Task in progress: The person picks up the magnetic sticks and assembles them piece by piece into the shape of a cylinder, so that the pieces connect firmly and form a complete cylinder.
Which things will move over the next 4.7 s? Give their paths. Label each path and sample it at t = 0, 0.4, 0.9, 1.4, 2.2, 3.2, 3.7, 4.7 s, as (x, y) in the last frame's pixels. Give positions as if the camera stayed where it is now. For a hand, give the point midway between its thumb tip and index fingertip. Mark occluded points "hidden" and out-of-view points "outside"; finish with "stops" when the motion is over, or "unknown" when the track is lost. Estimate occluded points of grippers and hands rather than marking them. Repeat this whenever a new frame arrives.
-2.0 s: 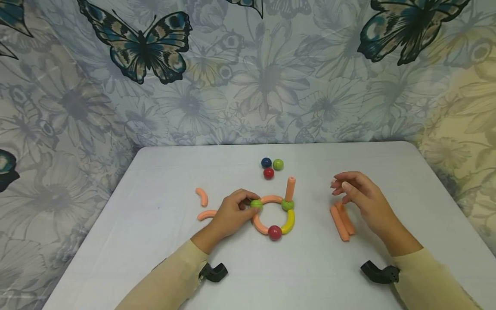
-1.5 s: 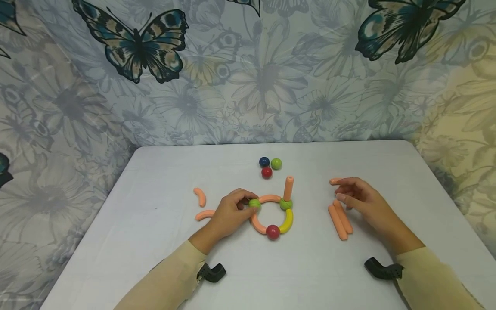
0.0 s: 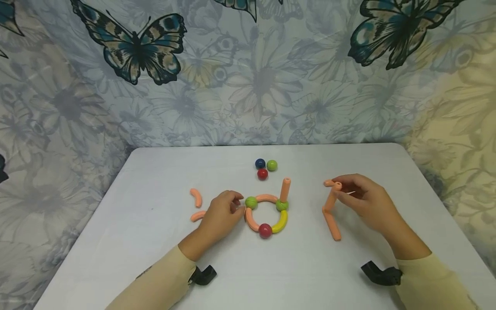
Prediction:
straight peach magnetic stick: (332, 197) (316, 189) (287, 166) (261, 175) (253, 188) stops
left hand: (251, 205) (261, 230) (271, 232) stops
right hand: (341, 187) (327, 180) (298, 158) (268, 168) (260, 182) (260, 182) (255, 183) (286, 178)

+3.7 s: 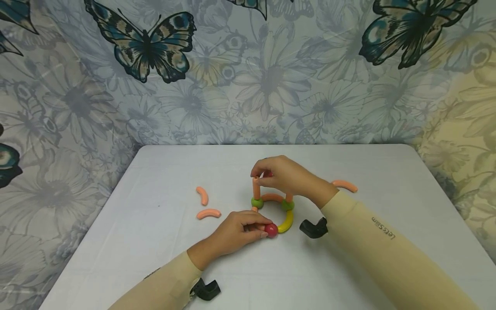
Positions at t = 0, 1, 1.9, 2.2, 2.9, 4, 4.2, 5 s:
straight peach magnetic stick: (339, 222) (339, 222) (339, 222) (339, 222) (342, 214) (293, 209) (280, 210) (273, 215)
left hand: (276, 231) (277, 231) (267, 220) (257, 199) (266, 198) stops
right hand: (262, 183) (294, 178) (344, 186) (354, 202) (343, 212) (301, 206) (287, 206) (280, 214)

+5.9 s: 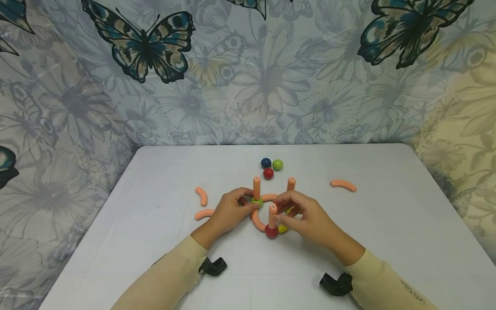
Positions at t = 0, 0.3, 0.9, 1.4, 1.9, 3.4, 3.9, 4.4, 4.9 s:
green magnetic ball: (277, 164) (277, 164) (277, 164) (277, 164) (277, 165) (272, 165) (259, 171) (257, 175) (258, 176)
left hand: (265, 201) (265, 201) (264, 202) (264, 201) (265, 201) (265, 201) (259, 198) (254, 201) (259, 197)
right hand: (280, 212) (284, 209) (318, 170) (294, 159) (283, 165) (280, 165) (265, 171) (263, 176) (263, 177)

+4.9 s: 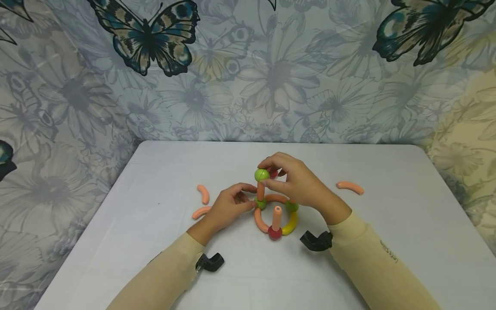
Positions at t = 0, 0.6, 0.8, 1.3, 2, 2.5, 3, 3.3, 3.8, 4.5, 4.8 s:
red magnetic ball: (274, 173) (274, 173) (274, 173) (274, 173) (277, 175) (291, 165) (303, 169) (302, 173) stops
right hand: (267, 177) (282, 160) (291, 150) (282, 168) (280, 174) (296, 164) (309, 169) (307, 173) stops

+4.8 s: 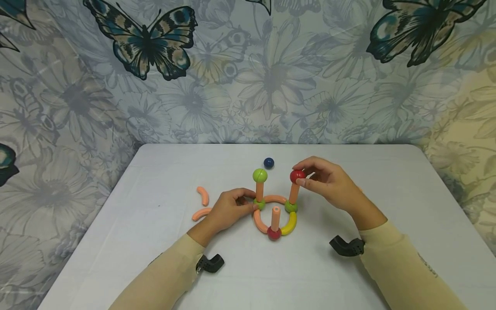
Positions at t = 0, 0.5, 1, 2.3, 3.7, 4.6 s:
blue magnetic ball: (269, 163) (269, 163) (269, 163) (269, 163) (301, 160) (307, 172)
right hand: (304, 177) (304, 176) (310, 168) (275, 163) (307, 161) (314, 176)

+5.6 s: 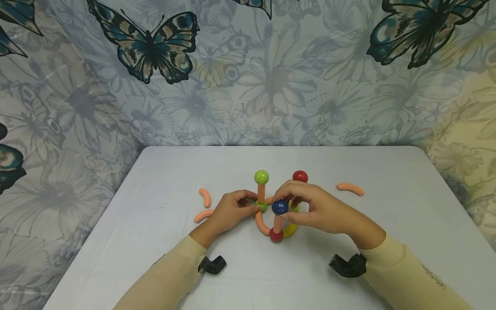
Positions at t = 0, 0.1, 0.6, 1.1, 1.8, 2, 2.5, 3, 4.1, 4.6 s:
curved peach magnetic stick: (203, 215) (203, 215) (203, 215) (203, 215) (203, 215) (206, 216) (212, 217) (219, 212) (255, 207) (261, 201)
left hand: (266, 204) (266, 204) (266, 204) (266, 204) (266, 203) (259, 198) (224, 213) (231, 216) (262, 210) (270, 202)
right hand: (283, 212) (283, 213) (283, 213) (284, 213) (281, 215) (281, 219) (280, 226) (287, 239) stops

